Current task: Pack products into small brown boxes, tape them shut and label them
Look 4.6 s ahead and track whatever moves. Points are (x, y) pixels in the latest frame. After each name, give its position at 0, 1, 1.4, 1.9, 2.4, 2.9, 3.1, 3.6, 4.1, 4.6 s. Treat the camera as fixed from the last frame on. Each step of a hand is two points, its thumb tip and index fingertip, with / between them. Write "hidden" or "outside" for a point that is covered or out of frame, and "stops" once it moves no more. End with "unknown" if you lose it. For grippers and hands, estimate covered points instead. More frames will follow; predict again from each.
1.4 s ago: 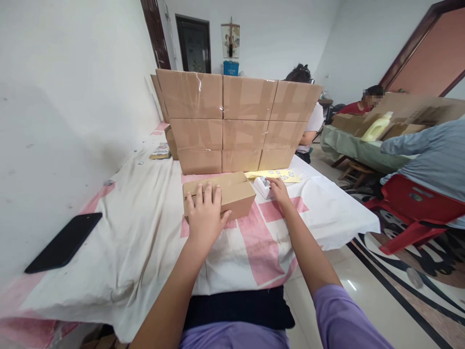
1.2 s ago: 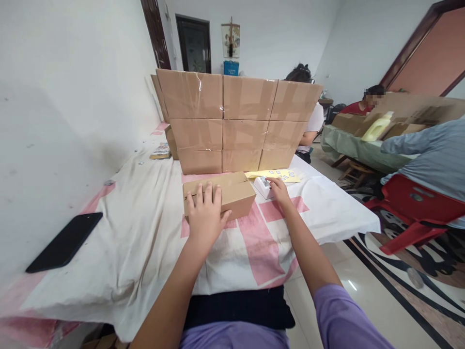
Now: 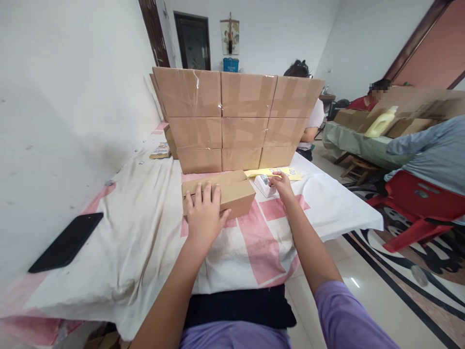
right hand: (268, 179)/(274, 175) (271, 178)/(278, 176) (272, 178)/(279, 176) (270, 178)/(279, 177) (271, 179)/(278, 177) (271, 181)/(280, 181) (270, 182)/(281, 183) (273, 182)/(281, 183) stops

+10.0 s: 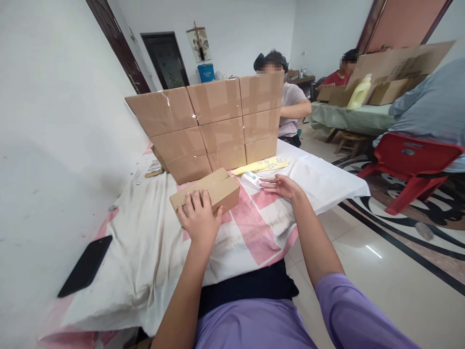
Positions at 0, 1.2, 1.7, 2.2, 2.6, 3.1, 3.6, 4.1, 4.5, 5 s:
left hand: (217, 205)/(206, 190) (217, 206)/(206, 191) (217, 206)/(205, 190) (217, 206)/(206, 190) (217, 207)/(206, 191) (216, 207)/(206, 191) (216, 208)/(206, 190) (217, 208)/(206, 191) (217, 207)/(206, 191) (230, 198)/(217, 182)
right hand: (272, 182)/(279, 181) (274, 180)/(279, 180) (273, 181)/(283, 181) (268, 191)/(273, 187) (267, 187)/(270, 187) (262, 181)/(270, 185) (265, 186)/(271, 186) (267, 185)/(269, 188) stops

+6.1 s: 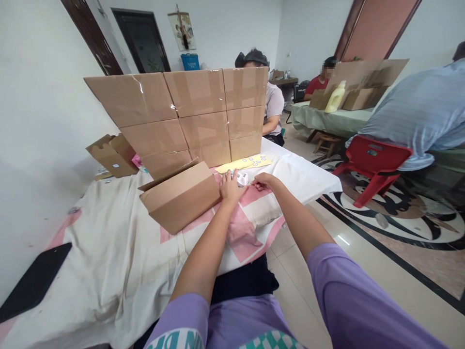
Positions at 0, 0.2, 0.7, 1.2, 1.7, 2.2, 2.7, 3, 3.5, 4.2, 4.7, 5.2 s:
left hand: (246, 184)/(235, 170) (245, 183)/(233, 170) (245, 181)/(232, 171) (245, 183)/(232, 171) (245, 185)/(232, 172) (246, 185)/(233, 171) (246, 185)/(231, 171) (240, 179)/(236, 168) (241, 177)/(243, 176) (243, 175)/(240, 171) (246, 178)/(243, 175) (246, 183)/(244, 176)
right hand: (250, 182)/(251, 185) (250, 183)/(253, 185) (249, 182)/(252, 185) (250, 182)/(251, 185) (260, 177)/(267, 180) (267, 171)/(275, 177) stops

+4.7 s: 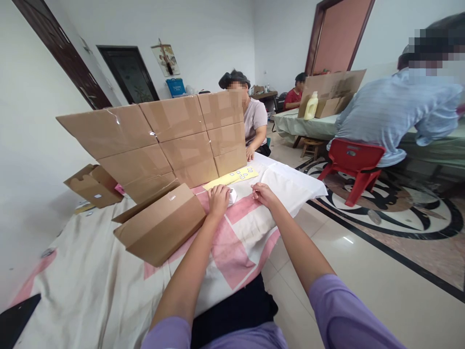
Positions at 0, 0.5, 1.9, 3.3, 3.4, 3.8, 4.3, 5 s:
small brown cardboard box: (160, 224) (160, 224) (173, 224) (188, 236) (188, 236) (188, 236) (188, 236) (193, 229)
strip of clear tape: (245, 196) (245, 195) (193, 190) (174, 193) (172, 192) (172, 194) (179, 199) (187, 206)
left hand: (233, 193)/(229, 191) (233, 198)/(230, 192) (171, 210)/(164, 217) (153, 203)/(160, 193) (154, 202)/(163, 193) (160, 201)/(162, 193) (165, 203)/(162, 201) (171, 209)/(167, 208)
right hand: (250, 186)/(258, 190) (250, 186)/(258, 190) (174, 183)/(198, 186) (154, 196)/(170, 196) (153, 196)/(170, 196) (154, 196)/(171, 199) (168, 206)/(187, 203) (189, 209)/(195, 206)

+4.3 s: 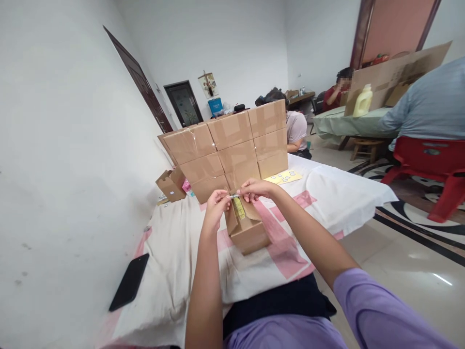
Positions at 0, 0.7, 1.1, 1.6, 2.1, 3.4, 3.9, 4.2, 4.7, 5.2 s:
small brown cardboard box: (246, 225) (248, 221) (245, 222) (246, 220) (245, 220) hidden (233, 215) (234, 215) (231, 211) (240, 210)
strip of clear tape: (235, 196) (240, 203) (239, 203) (240, 205) (239, 206) (224, 197) stops
yellow label sheet: (278, 177) (278, 177) (278, 177) (278, 177) (278, 177) (260, 185) (262, 185) (262, 182) (261, 175) (300, 162)
left hand: (232, 196)/(227, 195) (232, 203)/(228, 202) (229, 209)/(223, 204) (231, 209)/(222, 206) (229, 207)/(227, 213) unknown
right hand: (236, 198)/(246, 197) (245, 204)/(251, 200) (244, 204)/(252, 199) (247, 200)/(251, 189) (245, 210)/(242, 209) (271, 185)/(276, 180) (270, 185)/(275, 178) unknown

